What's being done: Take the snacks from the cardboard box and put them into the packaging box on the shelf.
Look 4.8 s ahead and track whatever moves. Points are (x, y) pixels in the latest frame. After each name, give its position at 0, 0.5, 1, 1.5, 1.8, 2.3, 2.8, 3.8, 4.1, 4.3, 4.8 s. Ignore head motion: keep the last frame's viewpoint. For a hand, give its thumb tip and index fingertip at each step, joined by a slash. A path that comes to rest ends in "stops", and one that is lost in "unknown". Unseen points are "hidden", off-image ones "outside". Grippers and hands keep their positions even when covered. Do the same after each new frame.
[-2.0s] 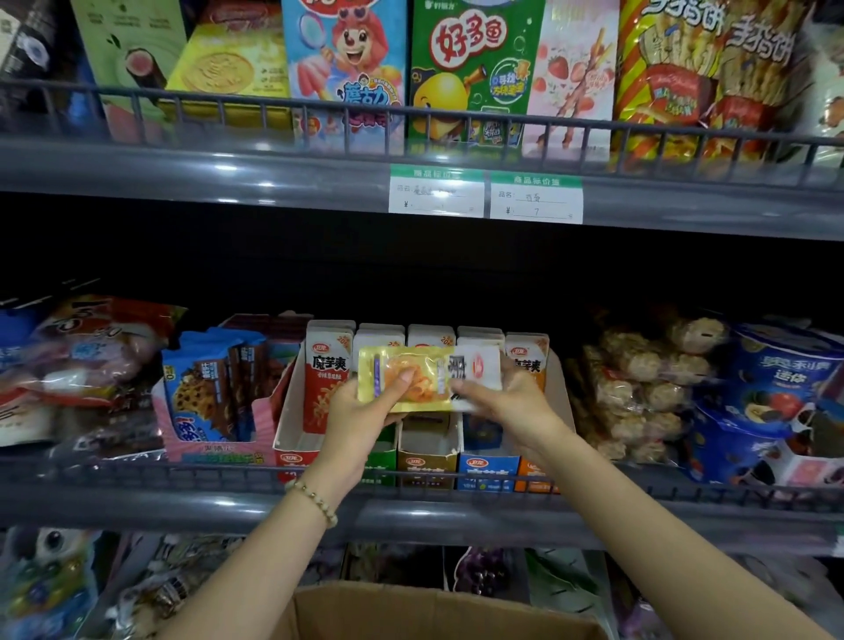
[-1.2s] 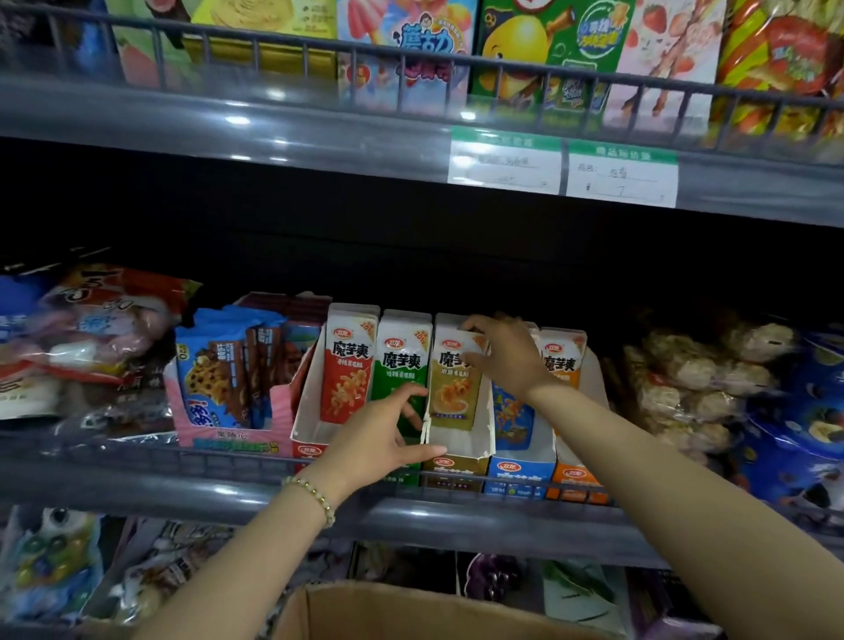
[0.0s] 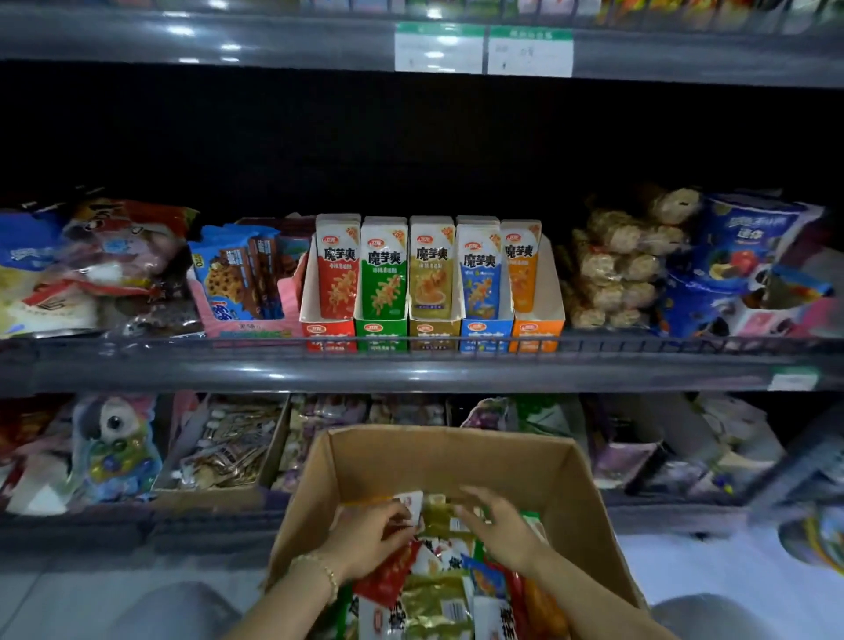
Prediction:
gold konjac snack packet: (439, 600) (424, 618) (453, 526) (451, 448) (456, 426) (413, 402) (415, 317) (417, 271) (419, 253) (464, 220) (431, 268)
blue konjac snack packet: (483, 575) (477, 583) (500, 538) (471, 486) (464, 475) (457, 415) (500, 286) (480, 253) (477, 277) stops
left hand: (417, 525)/(414, 516) (423, 583)/(418, 556) (407, 490)/(404, 486) (459, 467)/(442, 402) (479, 446)/(454, 388) (418, 371)/(436, 377) (417, 290)/(420, 288) (411, 260)/(410, 255) (408, 250)/(406, 244) (402, 275)/(394, 262) (420, 316)/(417, 293)
right hand: (451, 504)/(454, 489) (442, 612)/(462, 580) (482, 505)/(490, 507) (469, 441)/(467, 432) (460, 418)/(451, 405) (463, 405)/(492, 350) (519, 279)/(533, 237) (474, 244)/(470, 235) (436, 276)/(438, 265) (489, 222)/(489, 217) (430, 238)/(427, 219)

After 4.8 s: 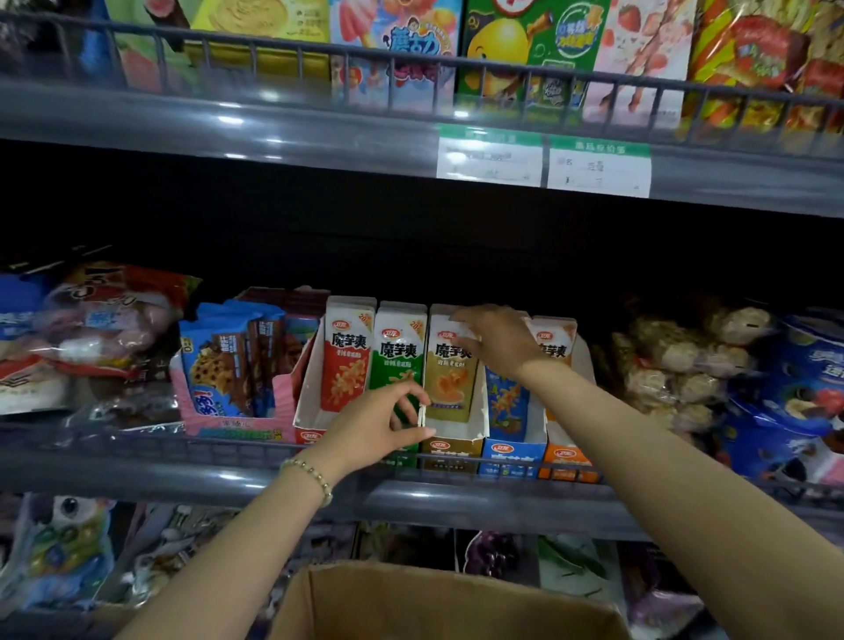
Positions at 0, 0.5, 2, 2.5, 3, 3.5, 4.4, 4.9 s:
blue konjac snack packet: hidden hidden outside outside (461, 601) (511, 540) (537, 351) (507, 382)
green konjac snack packet: hidden hidden outside (426, 615) (397, 566) (434, 489) (443, 415) (439, 429)
left hand: (436, 432)/(434, 401) (438, 429)/(433, 400) outside (439, 635)/(440, 617) (435, 620)/(427, 582) (439, 514)/(439, 505) (440, 373)/(446, 384) (441, 389)/(441, 397)
right hand: (453, 334)/(450, 311) (462, 346)/(456, 314) outside (527, 597)/(516, 597) (474, 596)/(484, 547) (519, 536)/(528, 505) (560, 342)/(564, 335) (514, 361)/(529, 354)

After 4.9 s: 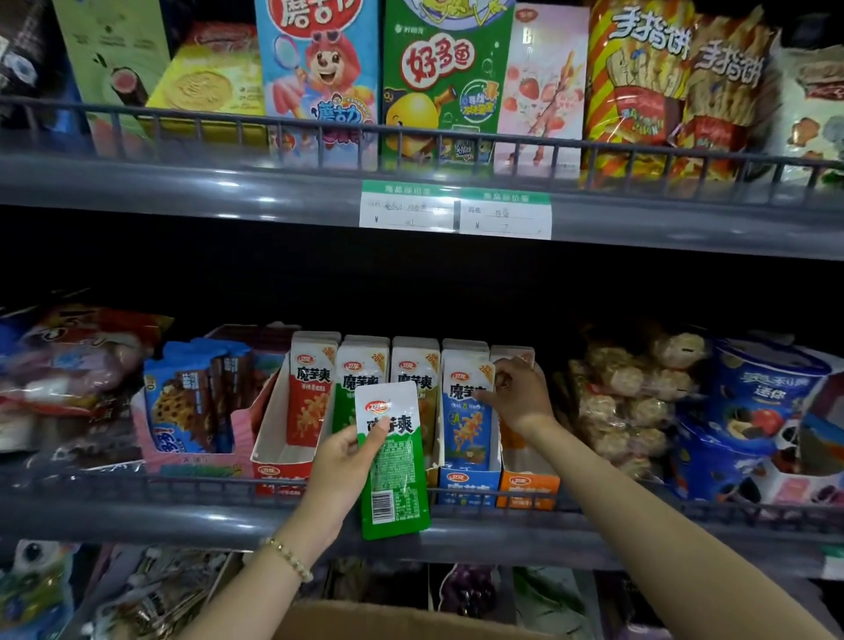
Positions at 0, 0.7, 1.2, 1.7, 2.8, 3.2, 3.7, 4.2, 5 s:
green konjac snack packet: (392, 459) (382, 440) (341, 459) (380, 358) (356, 402) stops
left hand: (391, 420)/(396, 427) (341, 427)/(333, 399) (330, 458)/(348, 456) (336, 469)/(329, 410) (328, 477)/(327, 436) outside outside outside outside
right hand: (473, 390)/(488, 382) (387, 452)/(402, 410) (360, 443)/(390, 368) (398, 352)/(413, 305) (375, 399)/(378, 362) outside/(390, 620) outside outside outside

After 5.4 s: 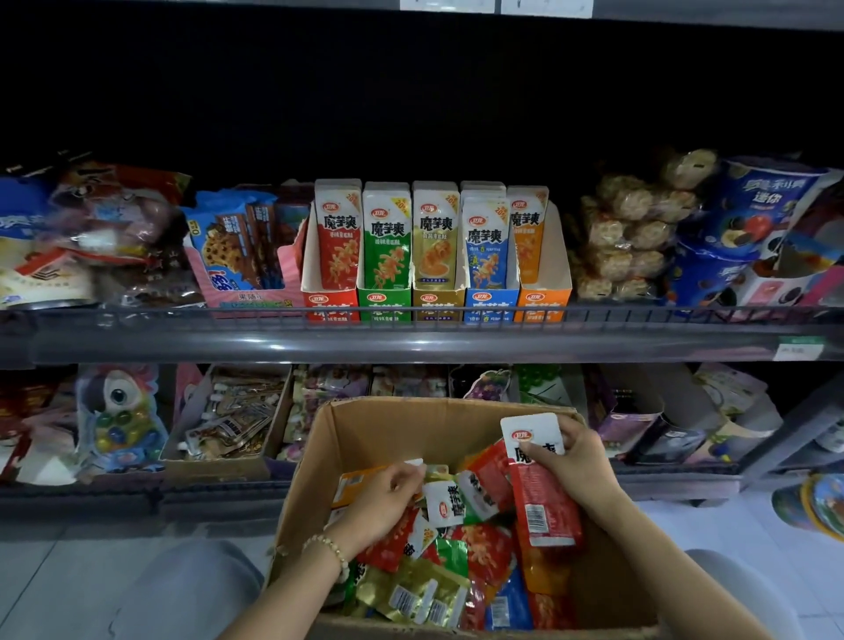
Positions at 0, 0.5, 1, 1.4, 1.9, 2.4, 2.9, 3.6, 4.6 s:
red konjac snack packet: (541, 480) (523, 442) (518, 393) (482, 360) (357, 362) (315, 317) (336, 189) (337, 243) (337, 243)
orange konjac snack packet: (546, 565) (465, 421) (439, 416) (418, 395) (358, 401) (283, 311) (257, 254) (315, 250) (557, 192)
left hand: (427, 461)/(431, 473) (457, 410)/(483, 448) (434, 416)/(430, 387) (419, 376)/(434, 379) (380, 351)/(385, 340) (321, 322)/(316, 307) (268, 259)/(270, 245) (320, 254)/(320, 250) (535, 285)/(529, 280)
right hand: (521, 444)/(527, 425) (511, 405)/(509, 379) (499, 353)/(497, 341) (471, 313)/(471, 305) (368, 299)/(348, 305) (331, 285)/(332, 254) (353, 171)/(355, 139) (347, 159)/(340, 153) (571, 168)/(578, 142)

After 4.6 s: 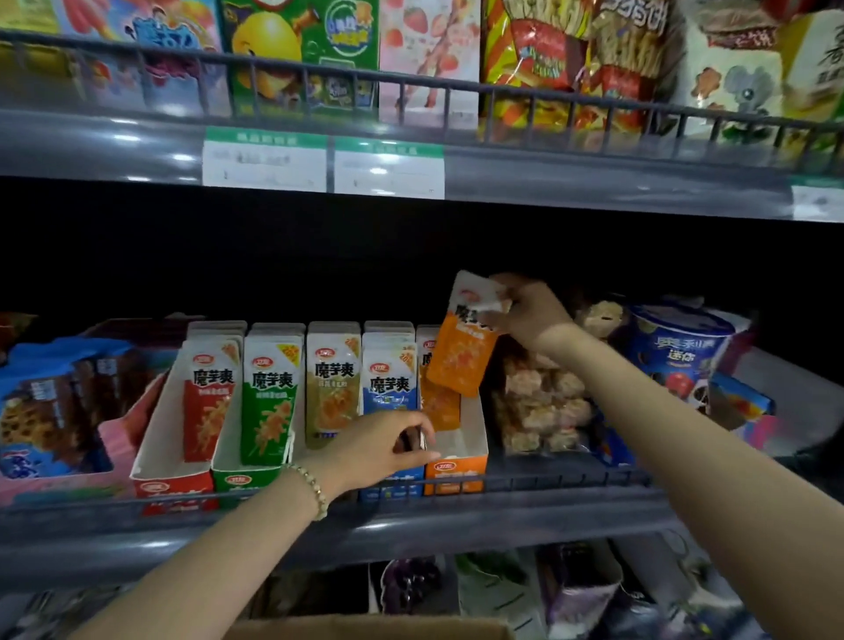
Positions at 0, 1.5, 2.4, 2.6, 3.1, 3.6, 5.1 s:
orange konjac snack packet: (468, 334) (443, 382) stops
gold konjac snack packet: hidden outside outside outside outside outside (28, 492)
red konjac snack packet: hidden outside outside outside outside outside (182, 409)
left hand: (442, 455)/(437, 444) outside outside outside outside outside (66, 470)/(74, 475)
right hand: (478, 314)/(485, 284) outside/(365, 614) outside outside outside outside/(307, 633) (216, 368)/(217, 340)

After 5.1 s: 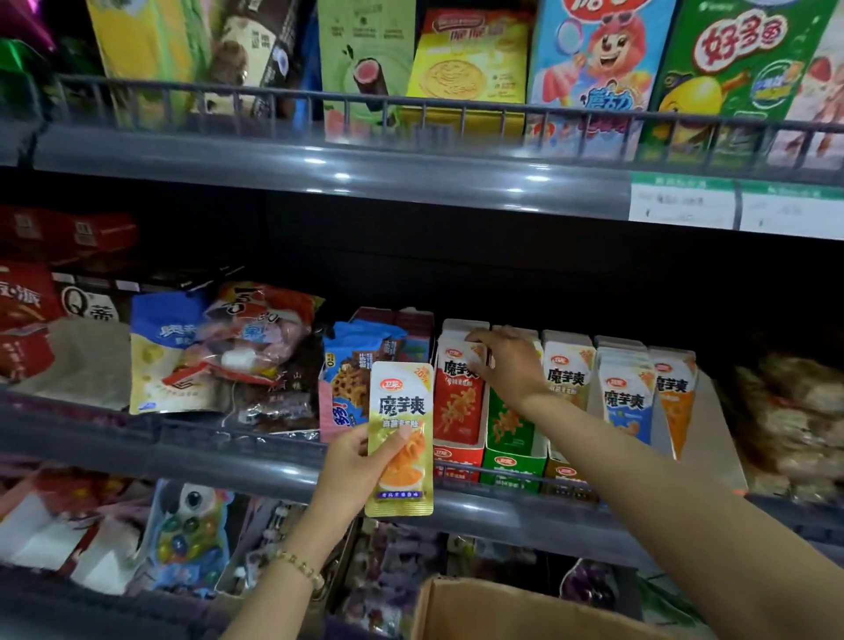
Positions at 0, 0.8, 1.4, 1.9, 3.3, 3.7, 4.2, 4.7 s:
gold konjac snack packet: (401, 438) (613, 368) (562, 397) (576, 402) stops
green konjac snack packet: outside outside outside outside outside outside outside (589, 603)
left hand: (409, 426)/(411, 431) (575, 416)/(554, 406) (574, 453)/(547, 434) (591, 469)/(555, 419) outside outside outside (607, 611)/(583, 579)
right hand: (470, 361)/(468, 336) (640, 355)/(647, 320) (573, 372)/(573, 341) (604, 400)/(599, 367) outside outside outside (664, 628)/(644, 584)

